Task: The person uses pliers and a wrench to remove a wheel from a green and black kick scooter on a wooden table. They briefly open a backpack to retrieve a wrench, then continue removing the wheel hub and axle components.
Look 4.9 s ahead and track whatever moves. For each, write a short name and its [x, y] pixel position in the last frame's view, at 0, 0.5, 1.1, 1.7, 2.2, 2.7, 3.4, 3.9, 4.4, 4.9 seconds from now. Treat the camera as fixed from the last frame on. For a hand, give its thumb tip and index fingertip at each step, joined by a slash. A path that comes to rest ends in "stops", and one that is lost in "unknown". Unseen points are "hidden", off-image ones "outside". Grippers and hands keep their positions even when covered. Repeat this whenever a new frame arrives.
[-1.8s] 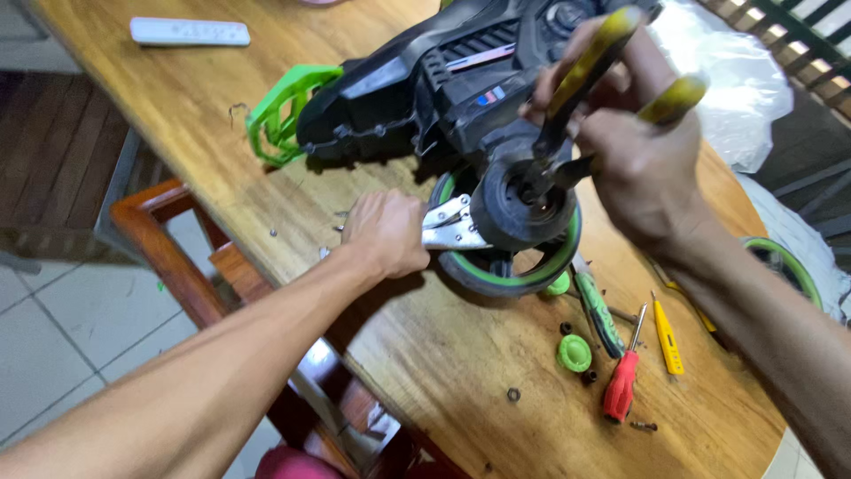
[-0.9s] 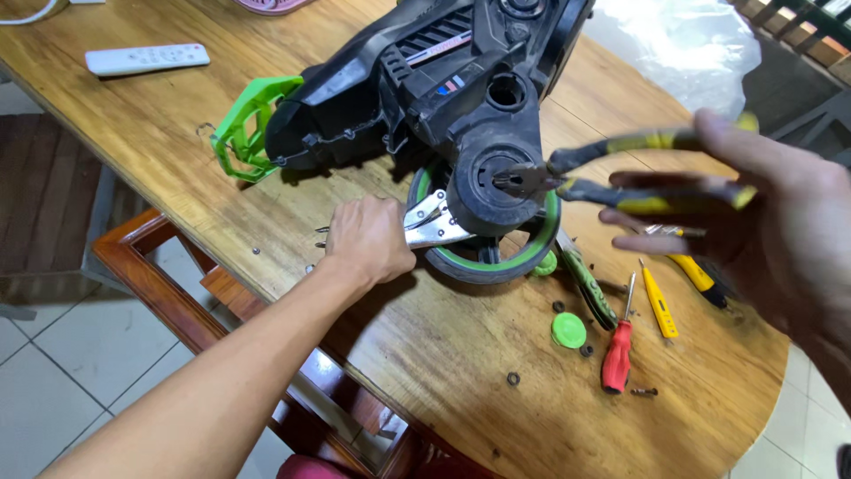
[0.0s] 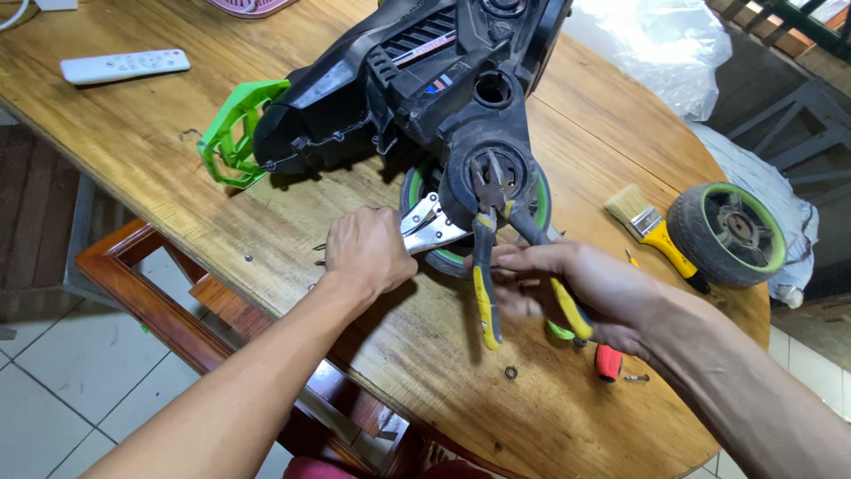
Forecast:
yellow and gray handled pliers: [508, 239] [539, 221] [568, 209] [557, 202] [541, 201] [539, 204] [534, 199] [535, 196] [533, 190] [511, 181]
left hand: [389, 253]/[386, 241] [384, 248]/[384, 238] [385, 250]/[382, 237] [390, 255]/[387, 244] [389, 251]/[383, 242] [388, 248]/[384, 237] [388, 249]/[388, 235] [387, 253]/[386, 241] [387, 246]/[387, 237] [382, 236]/[383, 220]
right hand: [502, 252]/[477, 264] [535, 262]/[555, 249] [577, 267]/[586, 240] [556, 266]/[561, 241] [540, 257]/[545, 234] [535, 255]/[547, 231] [543, 238]/[548, 220] [539, 241]/[547, 217] [549, 222]/[563, 212] [537, 220]/[545, 210]

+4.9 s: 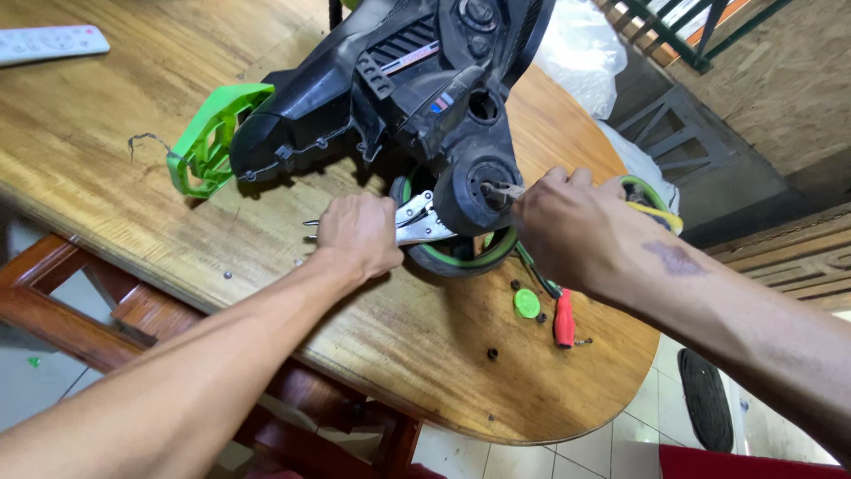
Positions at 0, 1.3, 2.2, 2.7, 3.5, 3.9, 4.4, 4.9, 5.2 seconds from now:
yellow and gray handled pliers: [519, 194] [535, 193] [531, 196] [542, 194] [542, 204] [550, 193] [553, 179] [550, 215] [542, 228]
silver locking pliers: [414, 221] [420, 225] [420, 229] [419, 227] [421, 229] [422, 226] [409, 204] [409, 214] [416, 222]
left hand: [381, 245]/[379, 229] [388, 258]/[382, 242] [391, 259]/[383, 245] [390, 258]/[383, 246] [392, 263]/[383, 251] [386, 255]/[382, 245] [370, 216]/[373, 203] [372, 232]/[371, 220] [381, 250]/[377, 232]
right hand: [546, 229]/[548, 219] [564, 218]/[568, 207] [555, 213]/[576, 195] [575, 191]/[588, 204] [572, 228]/[592, 221] [580, 204]/[595, 184] [565, 181]/[586, 165] [581, 238]/[586, 220] [559, 257]/[583, 231]

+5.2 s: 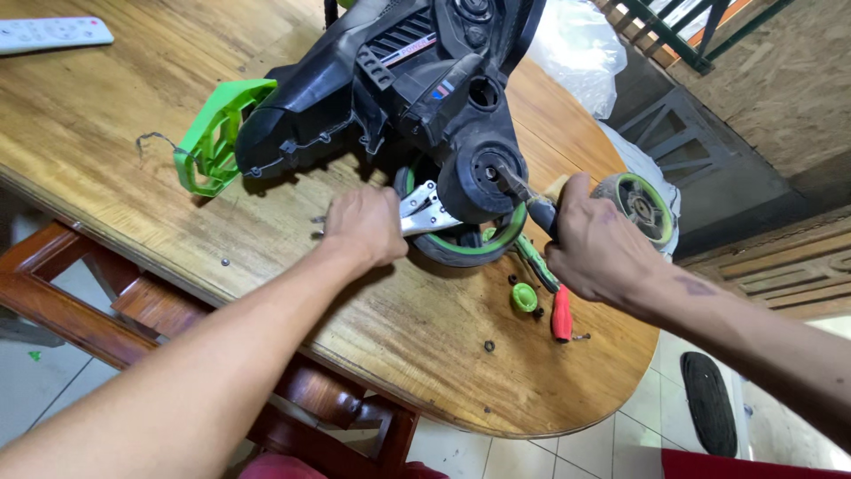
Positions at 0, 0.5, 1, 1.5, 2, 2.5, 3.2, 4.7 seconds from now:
yellow and gray handled pliers: [541, 212] [534, 228] [525, 204] [503, 223] [530, 223] [530, 223] hidden hidden
left hand: [384, 241]/[380, 223] [391, 238]/[390, 217] [401, 242]/[389, 197] [404, 258]/[391, 213] [385, 251]/[373, 199] [103, 181]/[57, 105] unknown
right hand: [559, 239]/[583, 213] [509, 243]/[520, 265] [504, 215]/[534, 221] [491, 241]/[529, 229] [482, 199]/[515, 153] [159, 141]/[158, 102] unknown

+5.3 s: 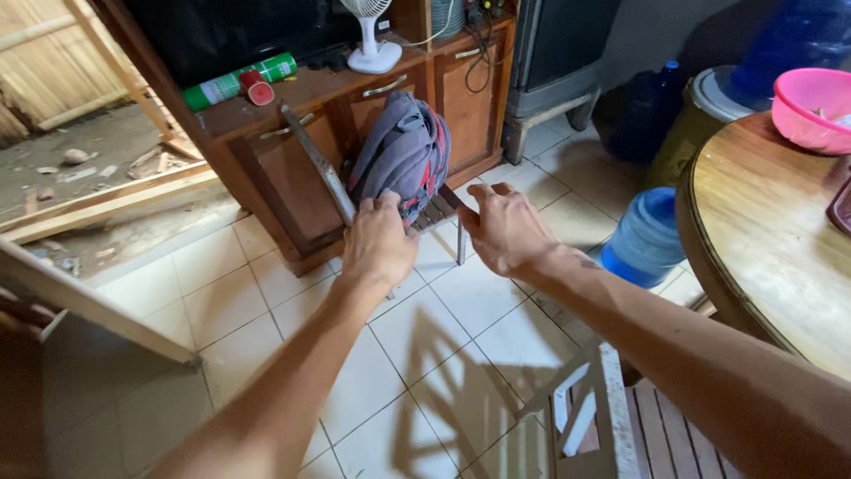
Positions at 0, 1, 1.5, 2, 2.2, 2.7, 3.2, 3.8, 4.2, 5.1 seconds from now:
gray and red backpack: [402, 156] [402, 156] [403, 154] [395, 174] [401, 177] [467, 196] [578, 183] [738, 184] outside outside
left hand: [412, 231]/[394, 202] [432, 164]/[414, 146] [440, 150]/[415, 126] [398, 166]/[381, 145] [375, 135]/[361, 132] [421, 109]/[413, 107] [522, 83]/[521, 80] [725, 30]/[735, 12] outside outside
right hand: [465, 210]/[474, 196] [460, 142]/[458, 135] [448, 113]/[456, 107] [441, 128]/[452, 123] [443, 129]/[457, 125] [466, 119]/[473, 104] [552, 220]/[588, 164] [746, 233]/[748, 236] outside outside

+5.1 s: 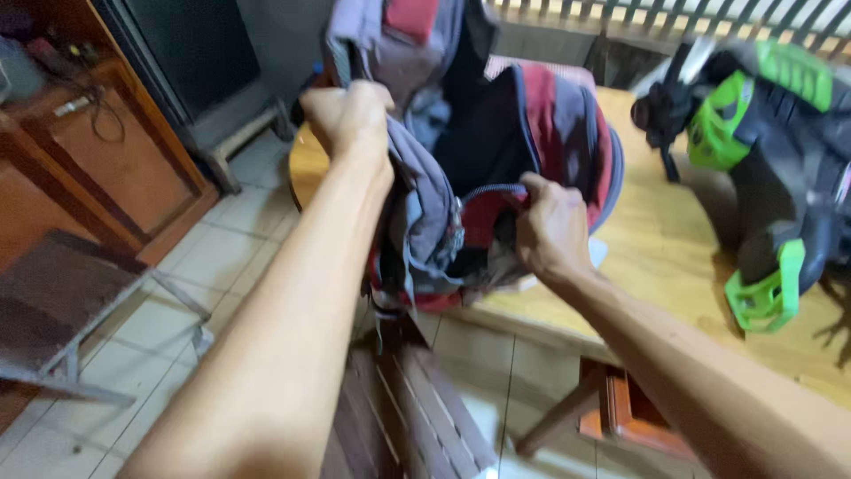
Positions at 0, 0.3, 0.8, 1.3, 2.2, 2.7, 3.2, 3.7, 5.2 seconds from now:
gray and red backpack: [472, 153] [474, 159] [509, 144] [494, 159] [470, 177] [509, 162] [526, 158] [514, 154] [587, 165]
left hand: [377, 85]/[361, 92] [396, 116]/[318, 82] [501, 160]/[511, 141] [430, 140]/[426, 124] [378, 116]/[383, 120] [441, 120]/[443, 120] [459, 108]/[457, 107] [427, 120]/[429, 120] [687, 193]/[676, 160]
right hand: [518, 191]/[520, 192] [490, 212]/[490, 203] [496, 221]/[500, 202] [509, 207]/[504, 229] [531, 189]/[553, 170] [581, 170]/[599, 159] [608, 135]/[592, 156] [613, 120]/[593, 119] [721, 174]/[712, 149]

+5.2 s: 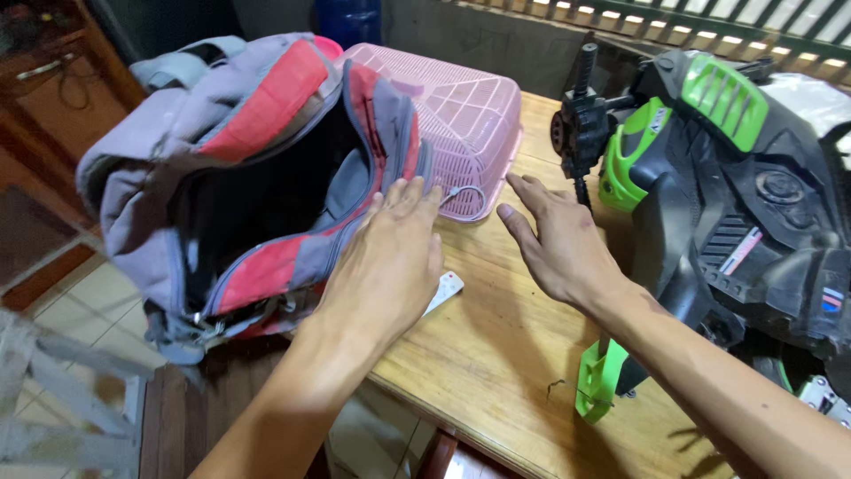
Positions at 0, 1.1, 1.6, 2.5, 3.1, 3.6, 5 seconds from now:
gray and red backpack: [259, 193] [230, 180] [196, 174] [213, 175] [174, 145] [172, 161] [224, 196]
silver open-end wrench: hidden hidden hidden hidden hidden [334, 224] [340, 182]
left hand: [429, 237]/[429, 188] [193, 128]/[195, 143] [109, 111]/[120, 131] [133, 124]/[140, 143] [126, 114]/[139, 135] [130, 132]/[139, 145] [84, 119]/[115, 116]
right hand: [504, 211]/[513, 174] [274, 208]/[270, 164] [286, 249]/[302, 184] [270, 220]/[282, 188] [314, 272]/[295, 260] [351, 246]/[369, 240] [364, 182]/[358, 215]

